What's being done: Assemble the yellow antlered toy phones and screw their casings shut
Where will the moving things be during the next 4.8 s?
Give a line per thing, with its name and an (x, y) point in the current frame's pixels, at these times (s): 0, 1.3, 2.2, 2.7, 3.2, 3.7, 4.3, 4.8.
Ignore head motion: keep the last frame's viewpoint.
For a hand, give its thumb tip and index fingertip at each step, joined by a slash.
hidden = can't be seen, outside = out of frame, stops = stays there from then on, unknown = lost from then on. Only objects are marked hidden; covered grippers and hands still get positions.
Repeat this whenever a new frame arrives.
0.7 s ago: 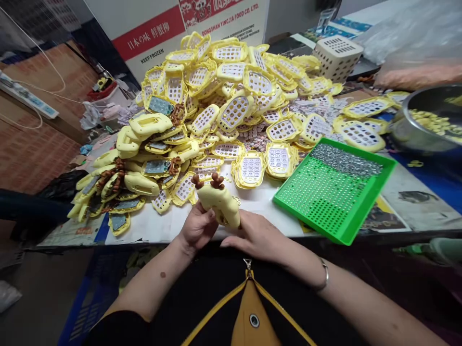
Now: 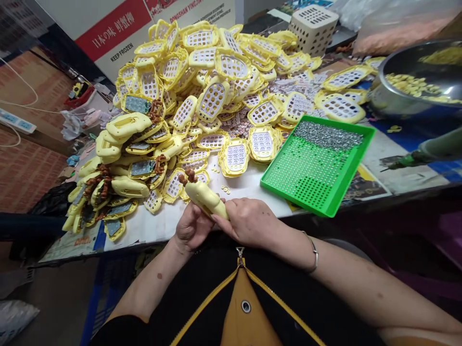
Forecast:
yellow antlered toy phone: (206, 199) (228, 220) (225, 204) (218, 204) (213, 202) (210, 199) (209, 192) (217, 201)
left hand: (202, 205)/(213, 198) (233, 224)/(237, 216) (221, 211)/(231, 200) (218, 213)/(220, 200) (202, 202)/(207, 195) (213, 203)/(211, 189) (186, 186)/(202, 178) (195, 185)/(208, 184)
right hand: (211, 217)/(226, 214) (237, 222)/(234, 224) (226, 203)/(228, 204) (224, 208)/(223, 204) (217, 210)/(215, 197) (220, 207)/(214, 195) (222, 196)/(223, 208) (233, 197)/(236, 240)

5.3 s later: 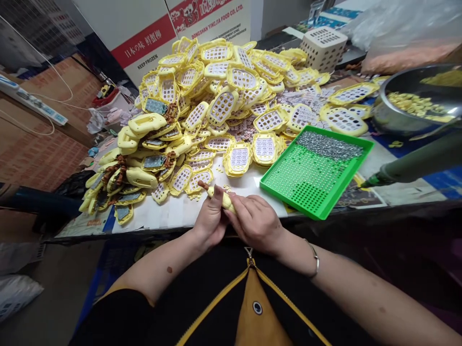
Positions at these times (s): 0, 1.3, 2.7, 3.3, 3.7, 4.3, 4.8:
yellow antlered toy phone: (222, 198) (256, 205) (255, 199) (252, 210) (251, 211) (249, 210) (245, 211)
electric screwdriver: (424, 161) hidden outside (408, 208) (385, 200) (381, 190) (368, 226)
left hand: (218, 186)/(227, 192) (267, 199)/(268, 200) (266, 192)/(264, 191) (265, 206)/(263, 199) (264, 209)/(264, 202) (263, 206)/(264, 201) (258, 210)/(259, 205)

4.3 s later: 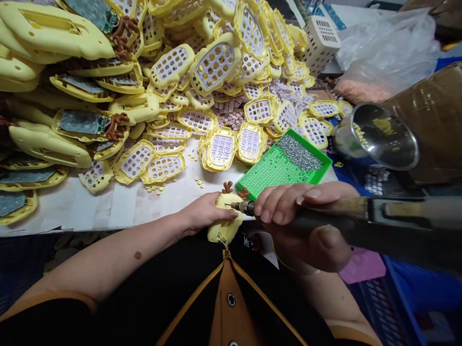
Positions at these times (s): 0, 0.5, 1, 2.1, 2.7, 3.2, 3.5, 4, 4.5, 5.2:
yellow antlered toy phone: (225, 218) (221, 218) (222, 220) (228, 208) (228, 207) (228, 213) (226, 213) (224, 212) (221, 214) (225, 215)
electric screwdriver: (361, 221) (356, 268) (404, 303) (457, 205) (457, 240) (425, 264) (378, 248) (403, 276) (441, 205) (434, 198)
left hand: (244, 218)/(242, 207) (236, 219)/(237, 212) (239, 223)/(240, 211) (244, 202)/(235, 197) (240, 204)/(235, 194) (244, 213)/(238, 200) (242, 213)/(238, 201) (239, 210)/(236, 200) (236, 207)/(233, 201) (237, 221)/(234, 205)
right hand: (320, 235)/(318, 206) (241, 243)/(252, 235) (258, 262)/(264, 250) (341, 187)/(346, 176) (422, 245)/(417, 220) (338, 255)/(345, 226) (283, 233)/(288, 223) (334, 263)/(329, 245) (339, 186)/(343, 177) (328, 182)/(329, 175)

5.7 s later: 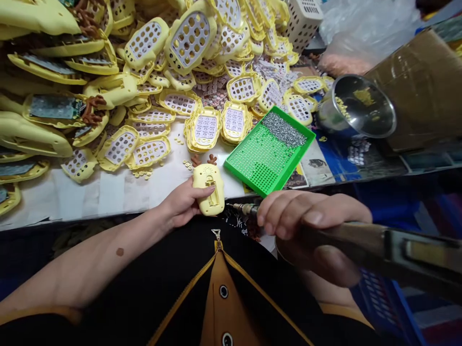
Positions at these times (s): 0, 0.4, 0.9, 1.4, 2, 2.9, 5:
electric screwdriver: (365, 245) (355, 253) (334, 235) (329, 245) (373, 170) (381, 154) (386, 147)
left hand: (217, 189)/(215, 179) (218, 189)/(215, 178) (217, 187)/(214, 176) (220, 187)/(216, 175) (221, 185)/(216, 173) (219, 183)/(216, 171) (189, 200)/(206, 185)
right hand: (331, 260)/(317, 227) (285, 255)/(278, 234) (280, 245)/(272, 221) (256, 249)/(261, 239) (323, 175)/(323, 157) (327, 148)/(327, 140) (277, 236)/(319, 200)

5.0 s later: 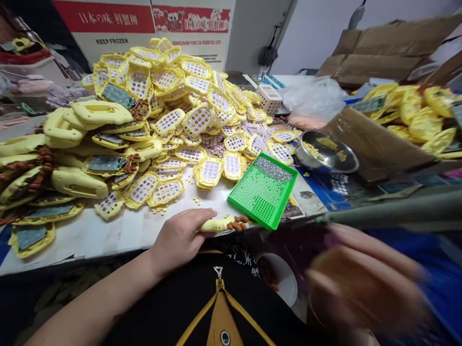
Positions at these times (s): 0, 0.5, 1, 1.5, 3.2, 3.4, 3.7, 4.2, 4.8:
yellow antlered toy phone: (218, 225) (206, 225) (187, 209) (181, 222) hidden hidden hidden hidden hidden
yellow back casing with circuit board: (101, 113) (101, 113) (101, 113) (101, 113) (101, 113) (101, 113) (101, 118) (137, 196) (159, 220)
left hand: (205, 233)/(218, 219) (199, 228)/(209, 217) (179, 210)/(177, 198) (169, 216)/(164, 212) unknown
right hand: (279, 256)/(296, 222) (205, 227)/(206, 221) (189, 227)/(189, 212) (187, 235)/(180, 220) (154, 240)/(152, 238) (121, 171)/(119, 168) (112, 119)/(102, 106) (138, 209)/(121, 209) (176, 211)/(167, 208)

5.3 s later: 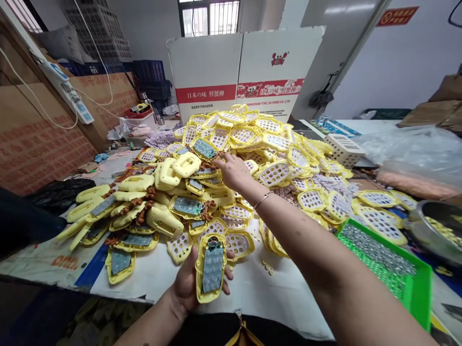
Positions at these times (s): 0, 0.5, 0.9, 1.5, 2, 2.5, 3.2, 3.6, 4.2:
yellow back casing with circuit board: (211, 267) (211, 267) (209, 276) (255, 304) (253, 298) (255, 305) (259, 311) (263, 317) (260, 313)
brown antler piece: hidden (224, 159) (230, 158) (268, 274) (266, 261) (272, 255) (267, 267) (277, 272) (278, 275)
left hand: (196, 245)/(226, 246) (196, 249)/(223, 243) (194, 261)/(217, 246) (263, 304)/(270, 281) (244, 272)/(263, 271) (243, 265)/(273, 280) (248, 269)/(277, 288) (254, 272)/(288, 302) (256, 275)/(282, 299)
right hand: (223, 170)/(212, 167) (225, 162)/(222, 159) (230, 161)/(227, 163) (265, 264)/(258, 261) (275, 283)/(265, 264) (288, 275)/(279, 263) (283, 278)/(279, 276) (284, 279)/(270, 261) (274, 278)/(278, 277)

